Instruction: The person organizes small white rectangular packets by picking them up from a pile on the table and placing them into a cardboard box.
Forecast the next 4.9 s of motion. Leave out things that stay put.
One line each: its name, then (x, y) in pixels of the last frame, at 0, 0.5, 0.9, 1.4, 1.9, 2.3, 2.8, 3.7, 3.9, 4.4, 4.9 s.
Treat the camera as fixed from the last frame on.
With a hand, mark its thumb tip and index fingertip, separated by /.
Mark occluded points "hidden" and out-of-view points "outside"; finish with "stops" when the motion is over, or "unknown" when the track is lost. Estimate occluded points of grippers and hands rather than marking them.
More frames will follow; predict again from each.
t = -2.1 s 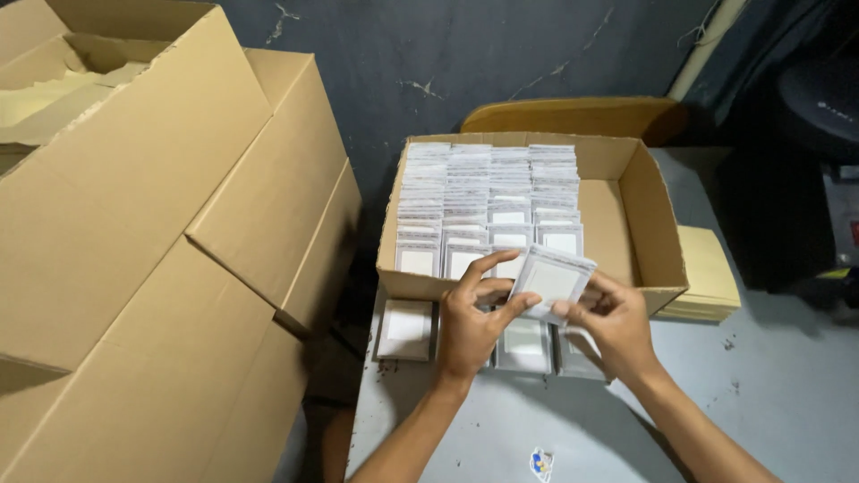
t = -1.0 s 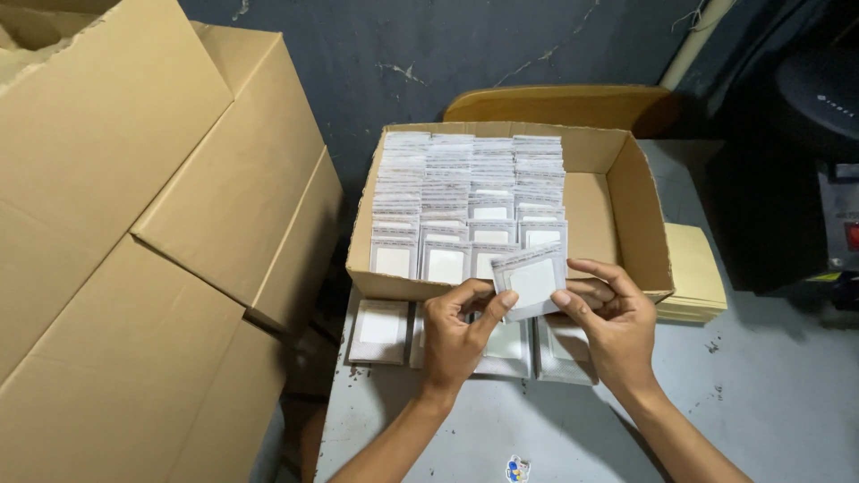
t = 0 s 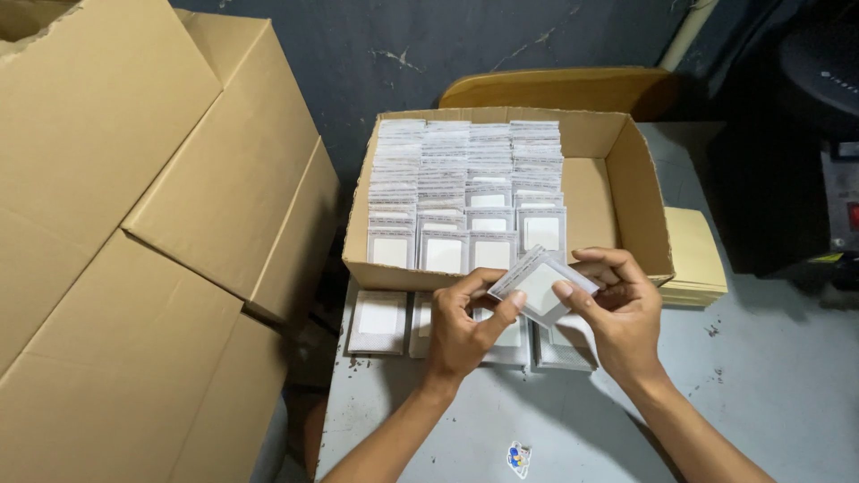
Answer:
small white packet in clear sleeve: (542, 286) (530, 280) (534, 287) (535, 288) (540, 289) (517, 276) (533, 279) (536, 272) stops
left hand: (526, 296)/(520, 290) (526, 293)/(515, 283) (532, 297)/(520, 287) (532, 297)/(518, 287) (502, 287)/(496, 246) (506, 290)/(468, 232) (530, 302)/(491, 235) (511, 286)/(476, 240) (515, 288)/(480, 240) (517, 289)/(478, 240) (511, 284)/(479, 241)
right hand: (560, 286)/(577, 252) (556, 287)/(579, 242) (569, 276)/(591, 242) (572, 283)/(594, 235) (551, 315)/(566, 304) (583, 278)/(566, 272) (565, 279)/(592, 239) (546, 293)/(566, 231) (549, 292)/(570, 230) (542, 299)/(569, 233) (548, 293)/(573, 231)

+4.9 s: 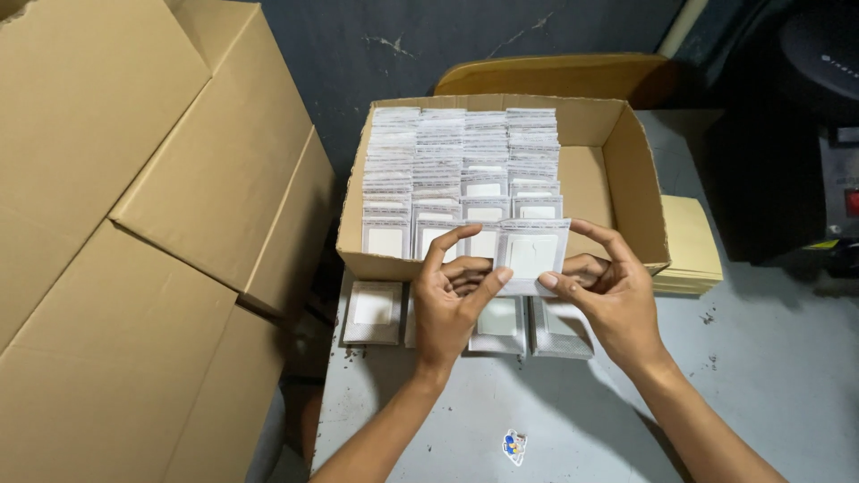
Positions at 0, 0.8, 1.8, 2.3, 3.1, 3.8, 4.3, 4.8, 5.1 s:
small white packet in clear sleeve: (532, 256) (530, 269) (527, 271) (526, 271) (522, 281) (506, 326) (500, 318) stops
left hand: (507, 272)/(475, 229) (506, 272)/(478, 232) (505, 271)/(478, 233) (505, 270)/(478, 232) (501, 267)/(477, 231) (452, 239)/(436, 216) (482, 289)/(474, 301) (476, 292)/(460, 313) (474, 300)/(462, 320)
right hand: (544, 282)/(570, 219) (551, 276)/(578, 220) (552, 273)/(575, 223) (550, 272)/(576, 223) (553, 274)/(574, 230) (532, 328)/(525, 319) (527, 322)/(520, 311) stops

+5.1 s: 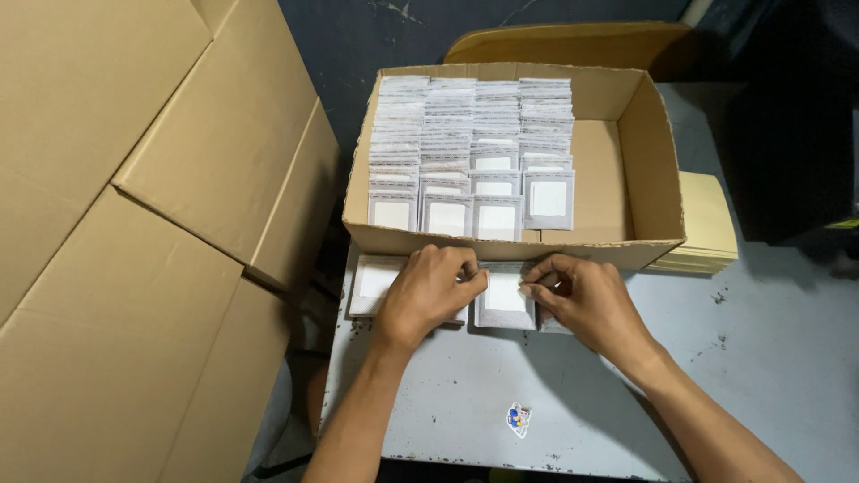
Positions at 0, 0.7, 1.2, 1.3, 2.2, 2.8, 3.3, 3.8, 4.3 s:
left hand: (483, 273)/(470, 293) (481, 262)/(469, 278) (469, 233)/(461, 253) (457, 223)/(457, 234) (378, 199)/(362, 172) (346, 198)/(349, 174) (343, 203)/(346, 178) (356, 203)/(359, 181) (358, 207)/(364, 185)
right hand: (532, 294)/(530, 282) (507, 330)/(501, 298) (505, 328)/(504, 302) (505, 325)/(502, 298) (571, 252)/(566, 231) (462, 227)/(450, 198) (458, 205)/(452, 195) (453, 209)/(453, 198) (456, 219)/(454, 209)

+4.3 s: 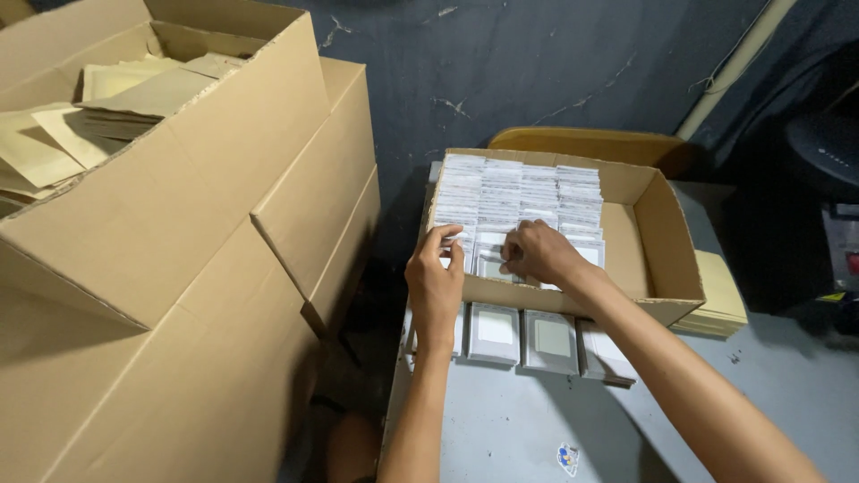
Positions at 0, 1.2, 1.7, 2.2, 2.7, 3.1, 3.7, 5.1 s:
small white packet in clear sleeve: (497, 266) (572, 302) (588, 317) (580, 321) (579, 351) (575, 349) (565, 354) (578, 346)
left hand: (453, 247)/(461, 230) (556, 283)/(552, 290) (574, 297)/(566, 304) (584, 291)/(568, 304) (579, 337)/(565, 341) (572, 332)/(566, 337) (574, 328)/(558, 333) (572, 338)/(568, 338)
right hand: (511, 270)/(510, 261) (583, 288)/(578, 300) (609, 310)/(609, 310) (600, 307)/(595, 320) (588, 319)/(588, 324) (594, 314)/(596, 320) (584, 322)/(582, 329) (592, 320)/(594, 326)

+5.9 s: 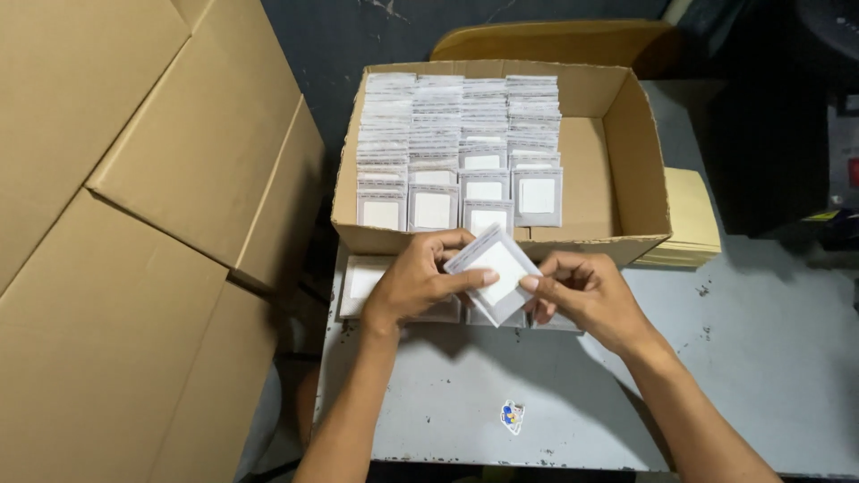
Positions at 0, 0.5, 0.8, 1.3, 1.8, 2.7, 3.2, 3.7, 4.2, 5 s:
small white packet in clear sleeve: (495, 274) (515, 253) (513, 252) (523, 249) (535, 240) (546, 227) (521, 237) (443, 277) (378, 278) (378, 275)
left hand: (493, 277)/(487, 263) (503, 285)/(494, 276) (495, 272)/(482, 279) (492, 271)/(485, 272) (497, 274)/(492, 267) (474, 269)/(477, 264) (334, 313)/(333, 308) (334, 335)/(336, 311) (316, 308)/(315, 289) (317, 305)/(312, 291)
right hand: (522, 281)/(524, 291) (536, 262)/(534, 269) (532, 267)/(531, 278) (526, 264)/(525, 270) (544, 255)/(542, 248) (552, 250)/(555, 245) (528, 271)/(530, 253) (434, 316)/(434, 298) (352, 315)/(363, 276) (365, 305)/(369, 292)

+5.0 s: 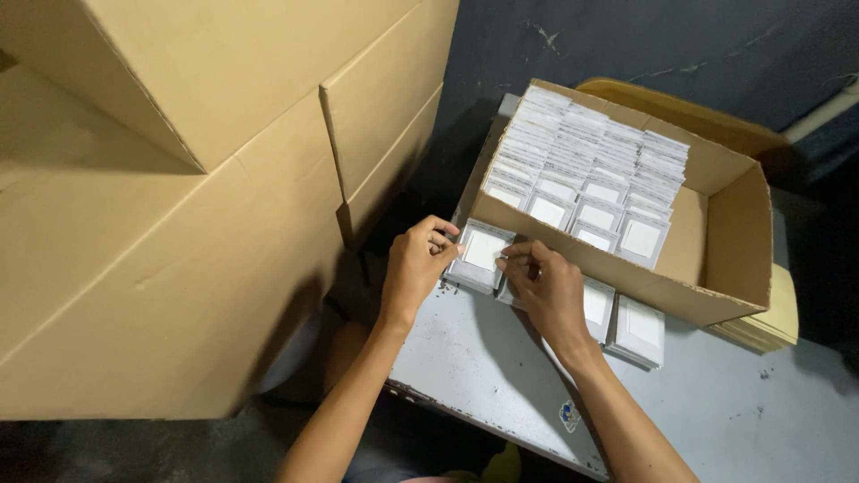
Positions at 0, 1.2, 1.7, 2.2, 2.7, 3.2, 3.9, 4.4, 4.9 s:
small white packet in clear sleeve: (593, 239) (593, 239) (593, 239) (593, 239) (593, 239) (593, 239) (593, 239) (593, 239) (626, 220)
left hand: (461, 250)/(457, 237) (455, 254)/(455, 244) (460, 259)/(456, 245) (461, 255)/(455, 241) (496, 209)/(492, 197) (567, 167)/(582, 162) (562, 162)/(572, 157) (559, 161)/(570, 156) (571, 156)/(577, 151)
right hand: (497, 266)/(505, 257) (474, 282)/(473, 267) (472, 278)/(473, 265) (479, 272)/(479, 262) (693, 223)/(703, 227) (702, 237)/(706, 228) (688, 246)/(680, 222) (631, 238)/(627, 220) (678, 208)/(667, 197)

